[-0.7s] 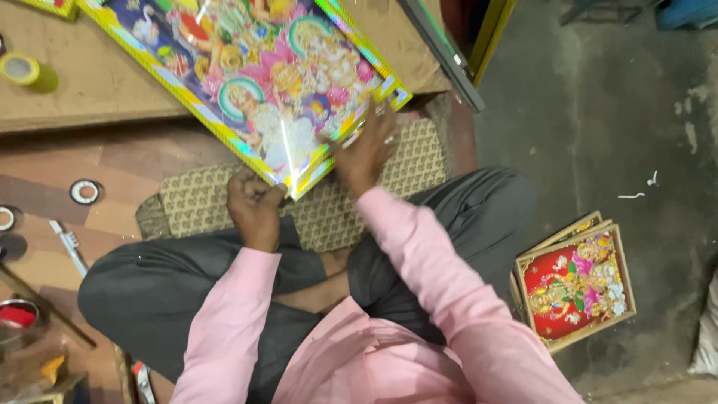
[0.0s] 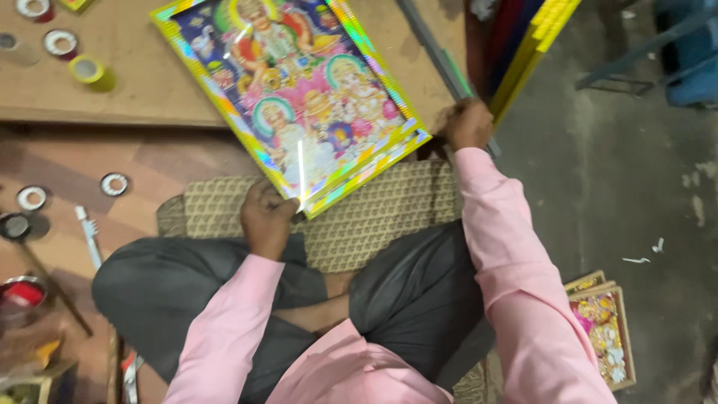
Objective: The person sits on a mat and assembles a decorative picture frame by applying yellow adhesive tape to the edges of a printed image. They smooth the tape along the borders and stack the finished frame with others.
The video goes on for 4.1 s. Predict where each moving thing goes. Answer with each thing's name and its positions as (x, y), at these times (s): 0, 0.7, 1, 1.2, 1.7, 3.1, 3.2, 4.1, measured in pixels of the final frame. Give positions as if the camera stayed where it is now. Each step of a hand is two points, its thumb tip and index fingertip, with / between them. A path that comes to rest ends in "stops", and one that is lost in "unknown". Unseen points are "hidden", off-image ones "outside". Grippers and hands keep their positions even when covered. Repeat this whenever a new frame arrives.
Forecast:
left hand: (296, 201)/(276, 180) (299, 198)/(280, 176) (292, 198)/(280, 180) (291, 199)/(281, 179) (290, 201)/(281, 181) (180, 100)/(126, 53) (178, 91)/(135, 46) (301, 165)/(281, 152)
right hand: (450, 106)/(456, 101) (452, 105)/(450, 101) (339, 203)/(334, 182) (314, 214)/(306, 198) (313, 215)/(304, 199) (445, 106)/(442, 94) (437, 102)/(437, 94) (408, 118)/(415, 114)

